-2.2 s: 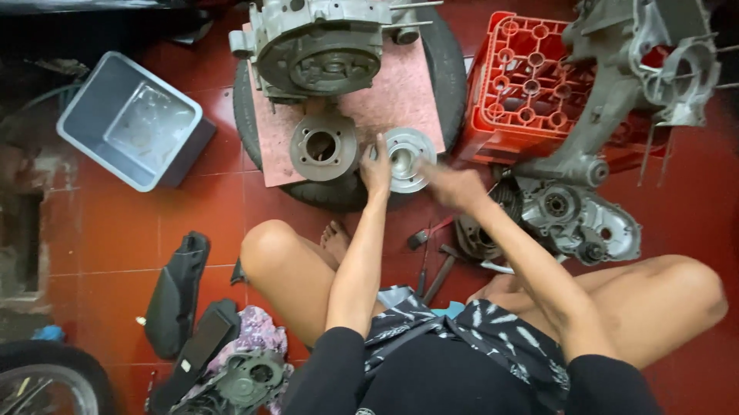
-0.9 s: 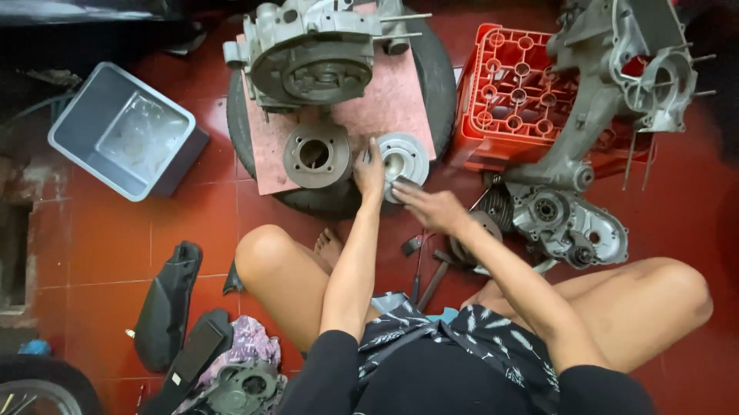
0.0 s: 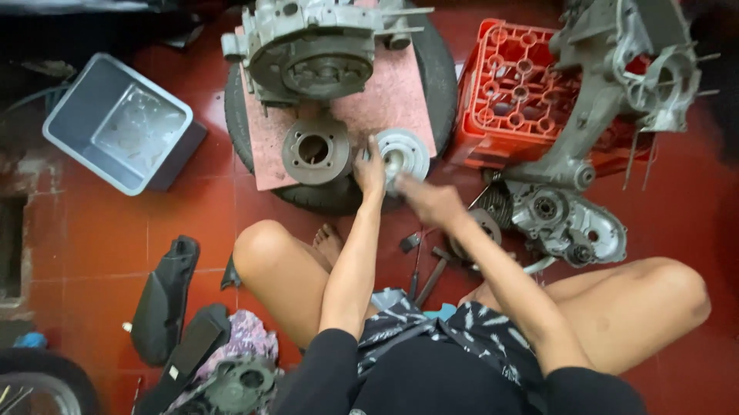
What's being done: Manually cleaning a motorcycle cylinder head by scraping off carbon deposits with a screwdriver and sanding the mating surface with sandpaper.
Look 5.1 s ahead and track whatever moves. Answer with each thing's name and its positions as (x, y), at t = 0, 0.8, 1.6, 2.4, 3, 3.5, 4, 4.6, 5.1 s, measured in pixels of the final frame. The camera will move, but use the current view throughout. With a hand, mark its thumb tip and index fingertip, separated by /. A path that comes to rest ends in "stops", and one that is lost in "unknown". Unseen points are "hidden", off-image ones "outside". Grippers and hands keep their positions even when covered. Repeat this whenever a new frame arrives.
folded piece of sandpaper: (403, 182) (402, 188) (425, 155) (419, 162) (414, 165) (398, 183) (418, 158) (416, 153) (398, 181)
right hand: (409, 195)/(397, 180) (402, 209)/(391, 193) (425, 174)/(419, 153) (422, 178)/(413, 160) (417, 179)/(407, 162) (399, 203)/(387, 188) (416, 178)/(407, 160) (419, 170)/(409, 152) (400, 203)/(387, 189)

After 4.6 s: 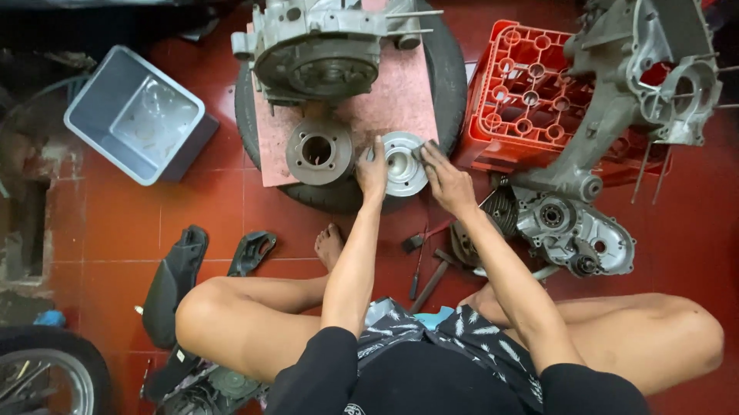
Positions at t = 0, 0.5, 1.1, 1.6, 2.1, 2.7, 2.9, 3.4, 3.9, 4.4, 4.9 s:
folded piece of sandpaper: (426, 151) (406, 179) (414, 170) (415, 177) (428, 162) (428, 160) (432, 153) (426, 152) (432, 149) (420, 167) (411, 175)
left hand: (382, 137)/(372, 148) (386, 134)/(377, 144) (395, 132)/(387, 141) (394, 133)/(386, 141) (390, 138)/(382, 147) (386, 139)/(380, 149) (382, 139)/(378, 148) (389, 141)/(373, 149) (396, 136)/(382, 141) (394, 134)/(382, 137) (393, 130)/(381, 132)
right hand: (427, 169)/(418, 149) (407, 201)/(394, 186) (415, 189)/(405, 174) (414, 199)/(403, 183) (428, 180)/(419, 162) (423, 183)/(416, 167) (432, 169)/(424, 151) (423, 170)/(414, 156) (431, 167)/(429, 150) (423, 181)/(414, 165) (413, 196)/(401, 182)

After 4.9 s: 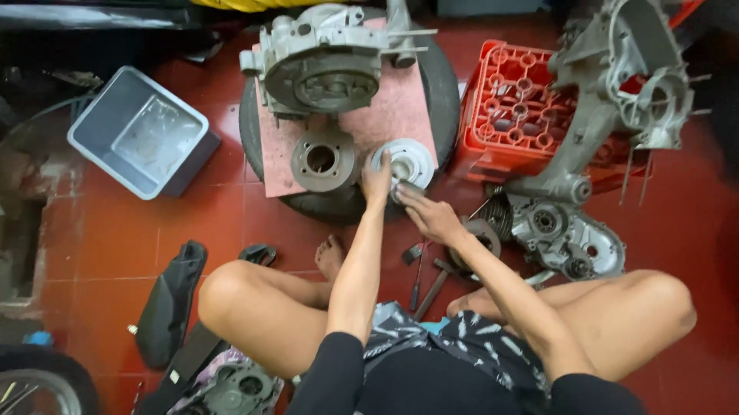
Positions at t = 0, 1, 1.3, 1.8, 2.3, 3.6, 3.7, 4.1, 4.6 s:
folded piece of sandpaper: (406, 189) (421, 173) (427, 165) (417, 183) (425, 169) (414, 187) (418, 180) (430, 165) (419, 179)
right hand: (409, 209)/(397, 196) (425, 189)/(416, 176) (432, 180)/(424, 166) (415, 201)/(408, 189) (426, 186)/(418, 169) (417, 205)/(406, 190) (425, 194)/(413, 178) (432, 185)/(424, 168) (424, 194)/(413, 177)

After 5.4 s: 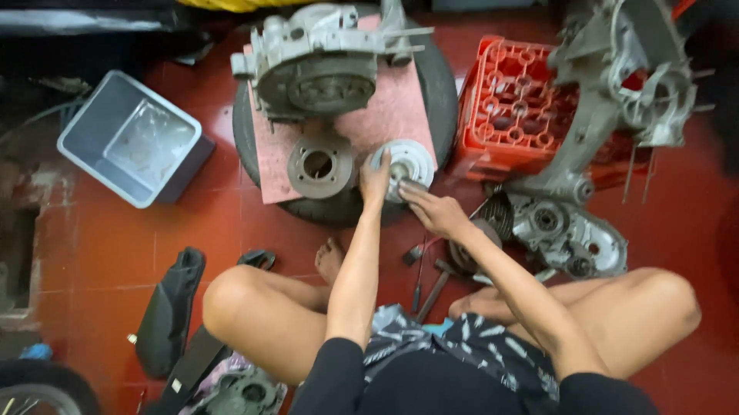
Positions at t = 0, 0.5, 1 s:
folded piece of sandpaper: (410, 187) (421, 164) (419, 177)
right hand: (413, 206)/(401, 193) (422, 183)/(414, 166) (425, 190)/(414, 178)

